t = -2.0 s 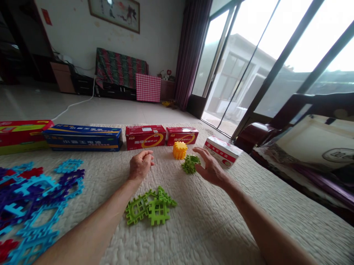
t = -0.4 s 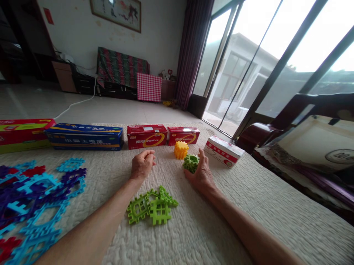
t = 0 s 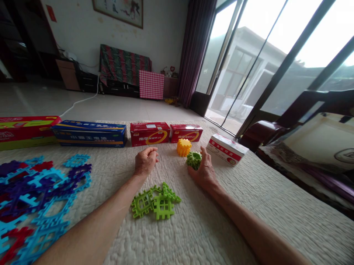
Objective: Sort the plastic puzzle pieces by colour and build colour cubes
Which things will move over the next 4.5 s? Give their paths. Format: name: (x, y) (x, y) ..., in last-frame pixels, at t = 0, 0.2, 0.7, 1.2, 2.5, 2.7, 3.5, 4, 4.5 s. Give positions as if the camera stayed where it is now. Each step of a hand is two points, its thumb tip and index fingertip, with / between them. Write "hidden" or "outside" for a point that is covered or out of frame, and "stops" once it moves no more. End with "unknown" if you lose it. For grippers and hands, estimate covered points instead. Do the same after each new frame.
green square grid piece: (163, 208) (163, 208) (163, 208) (163, 208) (162, 206) (164, 203) (187, 184) (197, 153) (196, 157)
left hand: (155, 152)/(158, 150) (155, 152)/(158, 150) (153, 158)/(157, 154) (153, 182)/(159, 179) (153, 178)/(157, 177) (153, 177)/(158, 177) stops
right hand: (190, 166)/(200, 147) (190, 166)/(200, 146) (177, 184)/(170, 178) (171, 192)/(165, 187) (161, 222)/(154, 198) (163, 217)/(156, 196) (185, 189)/(189, 175) (196, 158)/(200, 147) (188, 172)/(182, 163)

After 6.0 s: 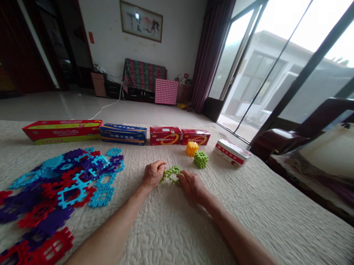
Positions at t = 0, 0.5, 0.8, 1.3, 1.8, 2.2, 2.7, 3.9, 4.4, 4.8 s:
green square frame piece: (174, 177) (184, 184) (183, 180) (184, 180) (204, 151) (203, 152) (202, 155) (202, 155) hidden hidden
green square window piece: (163, 178) (163, 178) (163, 178) (163, 178) (163, 178) (163, 178) (160, 178) (179, 176) (203, 151) (202, 154)
left hand: (162, 165)/(167, 163) (163, 166)/(167, 164) (163, 166)/(167, 164) (163, 166)/(167, 164) (164, 166)/(167, 164) (162, 164)/(165, 163) (156, 160)/(159, 156) (159, 162)/(161, 159) stops
right hand: (180, 176)/(178, 183) (190, 174)/(194, 183) (180, 180)/(187, 177) (186, 185)/(186, 179) (203, 156)/(206, 151) (194, 159)/(192, 157) (161, 187)/(162, 181) (181, 182)/(179, 172) (205, 153)/(206, 146) (180, 175)/(177, 168)

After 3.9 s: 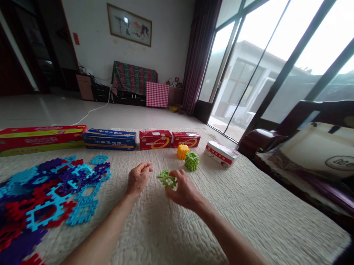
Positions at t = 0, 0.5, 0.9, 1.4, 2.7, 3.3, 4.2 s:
green square window piece: (169, 182) (193, 154) (192, 157) (192, 157) hidden hidden hidden
green triangle piece: (164, 174) (164, 174) (165, 175) (171, 178) (192, 153) hidden hidden
pile of red, blue and purple pieces: (47, 197) (47, 197) (47, 197) (47, 197) (47, 197) (47, 197) (66, 199)
left hand: (149, 168)/(151, 164) (149, 168)/(152, 165) (149, 167)/(152, 165) (149, 168)/(153, 165) (149, 167)/(152, 164) (131, 197)/(142, 190) (7, 193)/(17, 187)
right hand: (172, 188)/(170, 177) (195, 156)/(196, 149) (171, 180)/(168, 172) (177, 181)/(168, 174) (181, 166)/(177, 162) (154, 191)/(151, 183) (108, 190)/(116, 180)

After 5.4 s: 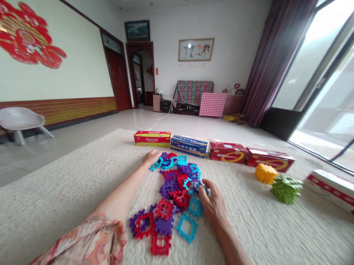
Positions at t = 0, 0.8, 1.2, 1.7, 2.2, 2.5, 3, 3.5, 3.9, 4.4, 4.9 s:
pile of red, blue and purple pieces: (176, 188) (179, 190) (178, 190) (179, 192) (180, 191) (182, 193) (189, 185) (190, 188) (188, 185) (188, 183) (192, 188)
left hand: (161, 153)/(159, 152) (173, 151)/(172, 149) (182, 158)/(181, 157) (182, 163)/(183, 161) (156, 243)/(157, 199) (164, 244)/(167, 207) (187, 208)/(191, 197) (198, 177)/(200, 173) (204, 186)/(205, 187) (204, 186)/(208, 185) (188, 168)/(191, 161)
right hand: (201, 186)/(202, 181) (208, 184)/(209, 179) (210, 185)/(210, 179) (211, 184)/(210, 178) (211, 184)/(210, 178) (212, 185)/(210, 178) (219, 184)/(216, 178) (223, 182)/(220, 178) (229, 181)/(226, 178) (224, 180)/(221, 179) (228, 182)/(226, 180)

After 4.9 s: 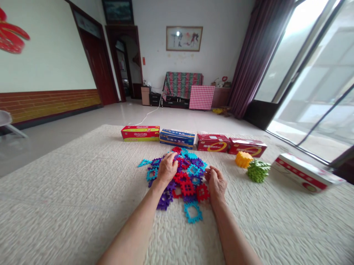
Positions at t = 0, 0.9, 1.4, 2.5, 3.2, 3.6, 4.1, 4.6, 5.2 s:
red square frame piece: hidden hidden hidden hidden (195, 169) (227, 168) (230, 177) stops
light blue triangle piece: (144, 163) (157, 160) (174, 155) hidden hidden hidden hidden hidden hidden
left hand: (175, 160)/(179, 153) (156, 161)/(156, 157) (173, 158)/(172, 153) (189, 176)/(192, 172) (193, 175)/(197, 172) (193, 174)/(195, 175) (194, 174)/(196, 174) (194, 175)/(195, 175) (196, 173)/(199, 172)
right hand: (211, 169)/(210, 167) (211, 169)/(209, 167) (226, 171)/(224, 168) (217, 174)/(214, 170) (199, 169)/(199, 169) (232, 167)/(228, 167) (239, 176)/(235, 172) (237, 185)/(232, 181) (237, 185)/(232, 182)

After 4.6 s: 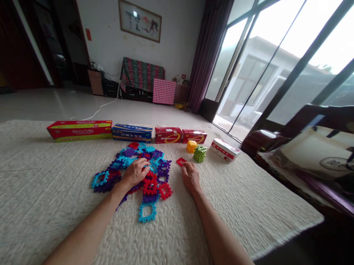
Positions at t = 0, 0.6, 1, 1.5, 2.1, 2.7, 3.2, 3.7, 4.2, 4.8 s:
red square window piece: (150, 187) (150, 187) (155, 182) (162, 176) (177, 168) (185, 166) stops
red square piece with round hole: (165, 191) (165, 191) (165, 191) (165, 191) (165, 191) (165, 191) (153, 183) (166, 171) (178, 170) (179, 168)
left hand: (149, 166)/(151, 166) (150, 165)/(153, 163) (165, 201)/(171, 186) (161, 184)/(163, 167) (159, 179)/(162, 165) (138, 163)/(141, 159) (148, 173)/(147, 165) (144, 172)/(145, 164) (139, 171)/(145, 166) (150, 171)/(155, 167)
right hand: (184, 167)/(181, 165) (184, 167)/(181, 166) (185, 168)/(181, 167) (174, 176)/(170, 175) (180, 168)/(178, 166) (164, 177)/(160, 172) (151, 191)/(148, 181) (165, 174)/(166, 166) (168, 172)/(167, 165) (157, 178)/(155, 171)

